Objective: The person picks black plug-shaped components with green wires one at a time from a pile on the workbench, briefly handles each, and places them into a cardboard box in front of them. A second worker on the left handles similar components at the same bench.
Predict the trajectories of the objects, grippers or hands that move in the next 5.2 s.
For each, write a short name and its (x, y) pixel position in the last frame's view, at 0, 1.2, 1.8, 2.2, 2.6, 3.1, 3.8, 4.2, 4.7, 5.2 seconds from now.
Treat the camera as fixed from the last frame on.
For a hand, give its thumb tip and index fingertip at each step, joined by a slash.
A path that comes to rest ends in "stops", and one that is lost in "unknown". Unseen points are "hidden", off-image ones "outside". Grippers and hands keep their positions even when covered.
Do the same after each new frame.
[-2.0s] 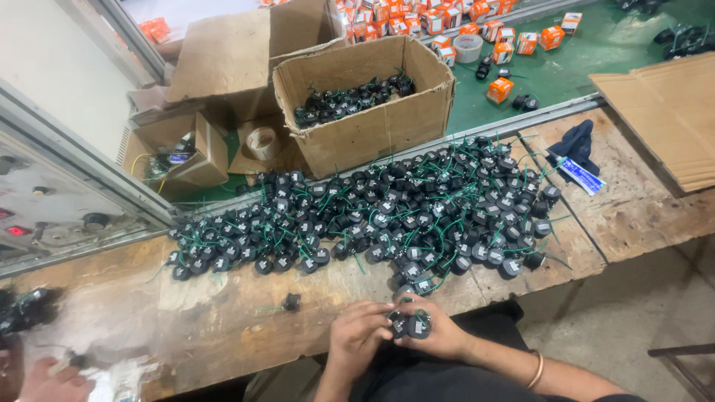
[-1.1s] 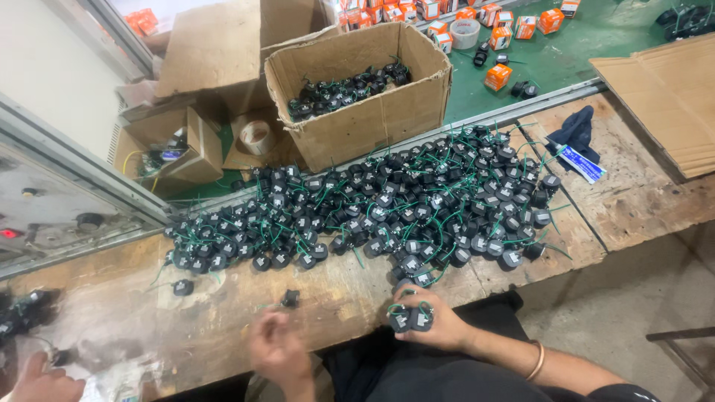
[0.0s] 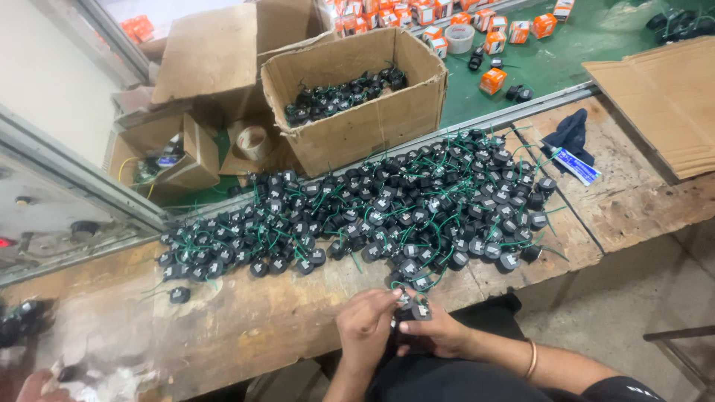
black component with green wire: (421, 310) (413, 231) hidden hidden hidden hidden hidden hidden hidden hidden
black component with green wire: (404, 303) (395, 223) hidden hidden hidden hidden hidden hidden hidden hidden
black component with green wire: (397, 324) (381, 240) hidden hidden hidden hidden hidden hidden hidden hidden
black component with green wire: (304, 266) (304, 266) (310, 275) (335, 300) (402, 309) (399, 320) (403, 316) (400, 320) (406, 316) (402, 313)
black component with green wire: hidden hidden hidden hidden (298, 258) (298, 258) (308, 292) (387, 313) (394, 319) hidden
left hand: (390, 301)/(395, 293) (313, 274)/(294, 257) (324, 277)/(314, 272) (342, 295)/(338, 287) (390, 308)/(388, 302) (300, 286)/(286, 273) (317, 290)/(302, 280) (375, 301)/(376, 293) (387, 308)/(375, 309) (318, 276)/(310, 267)
right hand: (405, 327)/(393, 294) (391, 250)/(384, 218) (342, 163)/(333, 151) (397, 324)/(379, 278) (398, 325)/(391, 309) (390, 335)/(385, 313) (399, 327)/(385, 309) (387, 333)/(372, 293) (389, 331)/(386, 315) (394, 320)/(382, 313)

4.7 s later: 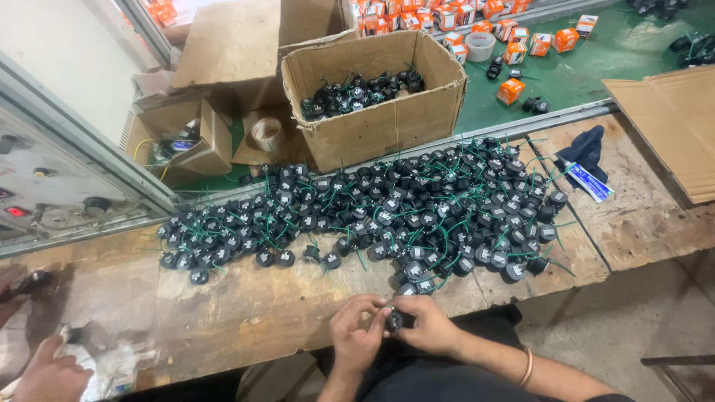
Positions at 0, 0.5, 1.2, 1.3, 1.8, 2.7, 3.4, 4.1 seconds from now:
black component with green wire: (312, 254) (311, 260) (301, 282) (295, 292) (397, 323) (416, 320) (413, 327) (418, 312)
black component with green wire: (331, 260) (331, 260) (331, 260) (331, 260) (331, 260) (330, 270) (392, 328) (398, 311)
left hand: (388, 309)/(376, 309) (320, 271)/(313, 262) (310, 286)/(301, 272) (300, 296)/(295, 282) (389, 303)/(393, 294) (337, 265)/(334, 253) (396, 319)/(378, 316) (287, 211)/(267, 194)
right hand: (388, 332)/(385, 316) (393, 321)/(382, 314) (392, 322)/(383, 315) (391, 320)/(382, 312) (392, 340)/(388, 311) (390, 335)/(404, 320) (390, 341)/(388, 317) (395, 331)/(392, 307)

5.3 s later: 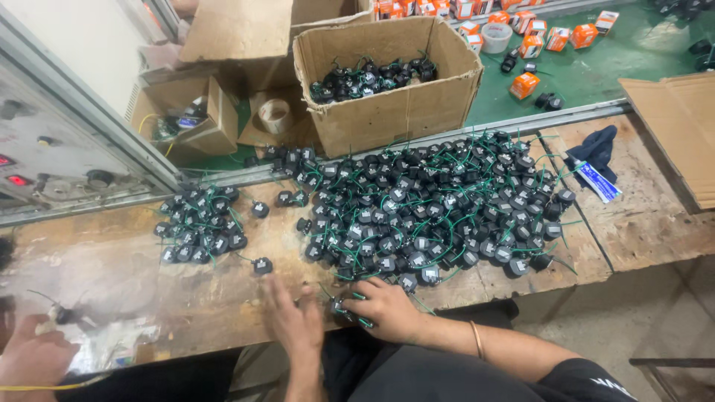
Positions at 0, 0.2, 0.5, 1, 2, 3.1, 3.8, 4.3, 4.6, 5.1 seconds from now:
black component with green wire: hidden hidden (379, 310) (432, 319) (426, 295) (423, 205) hidden hidden hidden hidden
black component with green wire: (341, 306) (348, 304) (360, 302) (410, 320) (410, 283) (406, 201) hidden hidden hidden hidden
black component with green wire: hidden hidden hidden (340, 295) (340, 295) (340, 295) (346, 295) (400, 311) (413, 317) (410, 317)
left hand: (306, 283)/(273, 269) (336, 257)/(321, 243) (328, 279)/(317, 264) (324, 300)/(320, 277) (390, 306)/(386, 297) (320, 278)/(308, 271) (335, 289)/(330, 272) (393, 291)/(388, 286) (401, 319)/(398, 316) (396, 320)/(393, 312)
right hand: (361, 319)/(344, 305) (366, 315)/(350, 293) (368, 313)/(356, 290) (409, 344)/(399, 320) (410, 300)/(398, 282) (399, 221)/(405, 192) (367, 261)/(348, 243) (391, 330)/(380, 309) (400, 327)/(399, 314) (398, 333)/(404, 323)

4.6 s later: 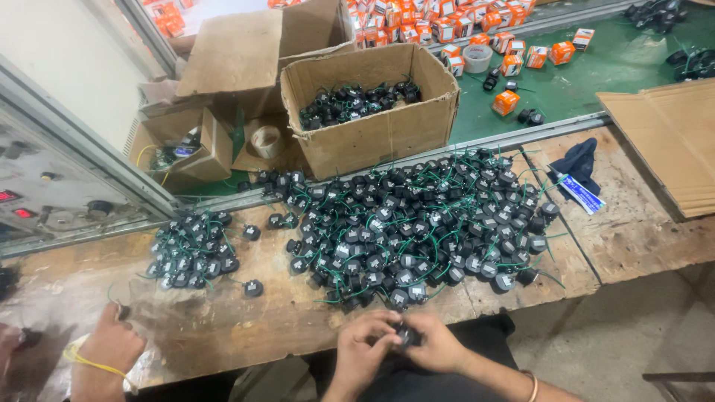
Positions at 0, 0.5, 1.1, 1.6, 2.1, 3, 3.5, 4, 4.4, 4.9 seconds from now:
black component with green wire: hidden hidden hidden (337, 305) (369, 316) (407, 335) hidden hidden hidden hidden
black component with green wire: hidden hidden hidden hidden hidden (339, 306) (332, 300) (400, 329) (403, 333) (423, 335)
black component with green wire: hidden hidden hidden hidden hidden (316, 280) (316, 280) (316, 280) (309, 286) (300, 293)
left hand: (395, 338)/(391, 335) (389, 339)/(386, 331) (322, 294)/(307, 281) (328, 298)/(324, 289) (354, 303)/(356, 297) (399, 321)/(391, 316) (330, 295)/(326, 285) (386, 317)/(387, 309) (371, 313)/(365, 315) (307, 284)/(299, 282)
right hand: (395, 346)/(395, 332) (393, 352)/(399, 341) (395, 351)/(386, 330) (400, 348)/(391, 330) (393, 353)/(383, 300) (401, 346)/(399, 304) (398, 357)/(386, 345) (393, 349)/(383, 322) (391, 350)/(397, 328) (399, 351)/(410, 333)

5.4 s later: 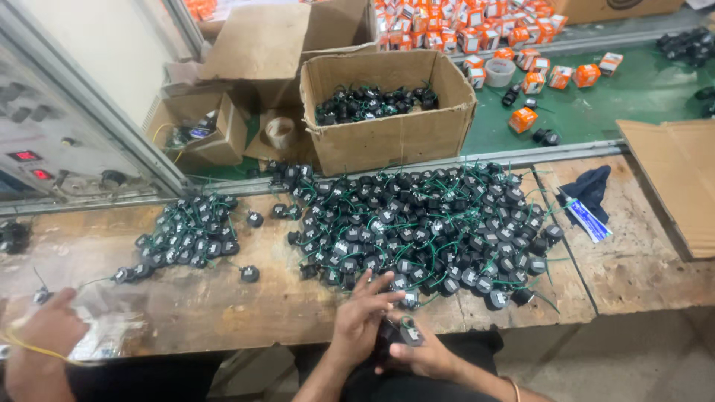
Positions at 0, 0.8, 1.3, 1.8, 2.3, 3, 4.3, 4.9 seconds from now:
black component with green wire: (410, 334) (398, 187) hidden hidden hidden hidden hidden hidden
black component with green wire: (388, 329) (380, 185) hidden hidden hidden hidden hidden hidden
black component with green wire: hidden hidden (288, 285) (398, 314) (396, 320) (395, 334) (406, 322) (403, 319)
left hand: (382, 305)/(386, 307) (295, 285)/(279, 274) (298, 276)/(292, 271) (387, 306)/(383, 304) (385, 323)/(383, 313) (308, 268)/(299, 277) (386, 318)/(378, 310) (385, 311)/(375, 305)
right hand: (396, 348)/(376, 317) (367, 193)/(376, 172) (348, 149)/(348, 122) (390, 337)/(382, 310) (393, 336)/(389, 313) (380, 343)/(385, 326) (387, 341)/(389, 309) (382, 337)/(385, 311)

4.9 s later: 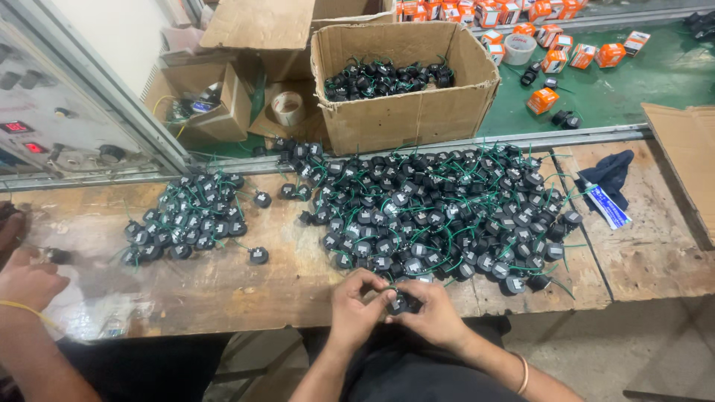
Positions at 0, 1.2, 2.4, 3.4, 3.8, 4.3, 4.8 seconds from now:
black component with green wire: (397, 303) (390, 282) hidden hidden hidden hidden hidden
black component with green wire: hidden hidden (318, 277) (289, 278) (395, 323) (393, 330) (409, 301)
black component with green wire: hidden hidden (321, 264) (321, 264) (321, 264) (321, 264) (377, 300)
left hand: (394, 295)/(384, 289) (381, 263)/(381, 257) (334, 275)/(326, 260) (287, 268)/(281, 265) (390, 308)/(393, 302) (351, 300)/(344, 306) (373, 286)/(370, 277)
right hand: (391, 320)/(393, 294) (389, 299)/(369, 267) (405, 318)/(396, 299) (404, 328)/(396, 296) (392, 347)/(382, 313) (389, 344)/(387, 322) (398, 323)/(392, 280)

